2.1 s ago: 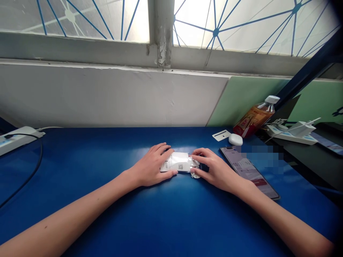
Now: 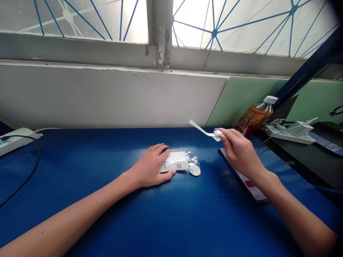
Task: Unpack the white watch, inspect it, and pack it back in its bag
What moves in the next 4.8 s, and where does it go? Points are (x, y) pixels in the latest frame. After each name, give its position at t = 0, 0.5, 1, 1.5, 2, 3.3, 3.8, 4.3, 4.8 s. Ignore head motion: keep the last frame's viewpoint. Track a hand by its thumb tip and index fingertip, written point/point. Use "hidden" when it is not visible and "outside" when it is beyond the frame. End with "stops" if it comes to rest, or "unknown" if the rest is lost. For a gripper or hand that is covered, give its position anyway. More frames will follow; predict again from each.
white wristwatch: (213, 134) (198, 147) (195, 140) (178, 139) (178, 139) (182, 139) (190, 135) (176, 136) (173, 140)
clear plastic bag with white label: (177, 162) (185, 163) stops
left hand: (174, 172)/(173, 155) (176, 161)/(173, 131) (184, 156)/(191, 166) (186, 154)/(195, 168) (184, 155)/(191, 169) (186, 157)/(194, 161) (194, 168)/(201, 160) (184, 152)/(185, 140) (186, 152)/(191, 155)
right hand: (221, 137)/(213, 131) (207, 151)/(199, 142) (187, 140)/(192, 138) (178, 116)/(157, 124) (180, 117)/(157, 131) (176, 126)/(162, 123) (191, 109)/(176, 112) (173, 124)/(174, 131) (168, 131)/(163, 131)

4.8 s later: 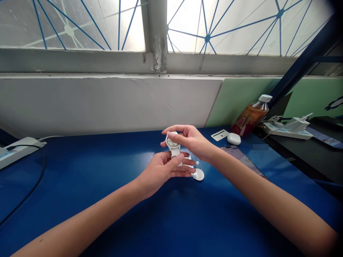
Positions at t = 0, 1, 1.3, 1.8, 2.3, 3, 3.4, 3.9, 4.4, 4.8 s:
white wristwatch: (173, 142) (176, 144) (176, 145) (176, 145) (175, 145) (183, 155) (185, 163) (201, 158) (195, 159) (192, 163)
left hand: (186, 153)/(192, 156) (188, 154)/(193, 162) (187, 154)/(192, 162) (184, 154)/(191, 163) (183, 153)/(192, 165) (176, 161)/(179, 152) (184, 172)/(188, 157) (183, 179)/(185, 157) (179, 173)/(182, 154) (178, 172)/(186, 158)
right hand: (168, 133)/(163, 134) (178, 119)/(160, 131) (177, 120)/(158, 132) (177, 121)/(159, 133) (178, 119)/(160, 132) (195, 158)/(188, 145) (195, 164)/(190, 160) (209, 155)/(205, 158) (198, 158)/(195, 159) (196, 164)/(190, 161)

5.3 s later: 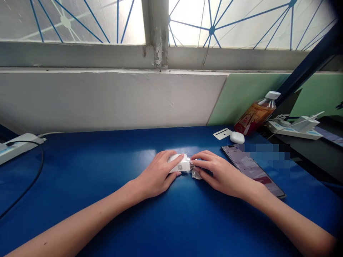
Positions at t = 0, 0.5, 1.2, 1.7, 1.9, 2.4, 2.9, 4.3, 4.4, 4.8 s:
left hand: (178, 172)/(186, 157) (178, 172)/(185, 157) (180, 172)/(185, 158) (181, 172)/(184, 157) (181, 173)/(184, 157) (181, 173)/(183, 158) (183, 174)/(184, 159) (183, 176)/(183, 156) stops
right hand: (198, 169)/(189, 167) (196, 168)/(187, 153) (200, 160)/(196, 152) (194, 172)/(187, 161) (193, 173)/(186, 162) (195, 167)/(185, 164) (194, 169)/(184, 161) (196, 163)/(187, 156) (201, 160)/(190, 152) (197, 162)/(190, 157)

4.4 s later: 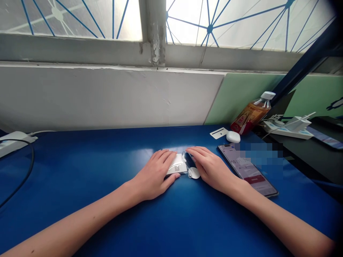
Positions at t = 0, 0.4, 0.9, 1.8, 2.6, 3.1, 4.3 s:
white wristwatch: hidden hidden (195, 150) (182, 164) stops
clear plastic bag with white label: (178, 164) (180, 165) (191, 150) (182, 170) stops
left hand: (179, 174)/(180, 156) (179, 176)/(184, 155) (175, 169)/(173, 142) (178, 186)/(177, 152) (177, 187)/(177, 150) (177, 187)/(178, 151) (179, 190)/(177, 151)
right hand: (197, 159)/(186, 152) (193, 161)/(186, 156) (207, 143)/(206, 143) (192, 183)/(184, 151) (194, 188)/(188, 149) stops

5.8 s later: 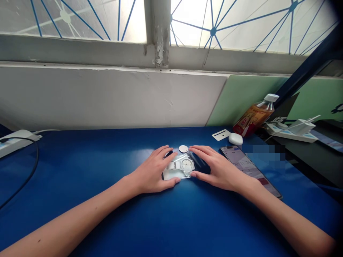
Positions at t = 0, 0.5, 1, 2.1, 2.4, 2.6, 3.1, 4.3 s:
left hand: (178, 181)/(179, 154) (179, 180)/(174, 153) (179, 181)/(176, 155) (177, 177)/(178, 152) (179, 179)/(177, 154) (180, 180)/(176, 154) (173, 182)/(171, 155) (173, 185)/(172, 156)
right hand: (193, 175)/(188, 150) (199, 173)/(193, 150) (201, 180)/(192, 149) (196, 159)/(193, 152) (194, 168)/(190, 153) (193, 175)/(190, 155) (194, 176)/(190, 151) (200, 183)/(192, 152)

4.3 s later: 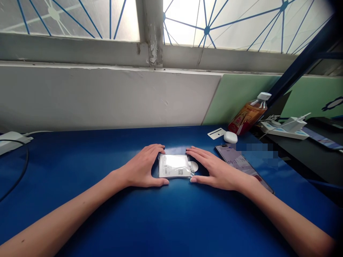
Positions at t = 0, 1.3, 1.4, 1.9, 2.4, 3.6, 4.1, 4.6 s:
left hand: (167, 185)/(167, 156) (176, 177)/(176, 156) (176, 177)/(176, 156) (175, 176)/(176, 156) (169, 172)/(171, 153) (175, 173)/(175, 157) (175, 176)/(175, 154) (175, 176)/(174, 154)
right hand: (194, 182)/(186, 152) (190, 165)/(183, 152) (192, 165)/(183, 152) (197, 167)/(182, 151) (194, 163)/(187, 155) (188, 170)/(183, 160) (188, 168)/(184, 165) (192, 167)/(187, 163)

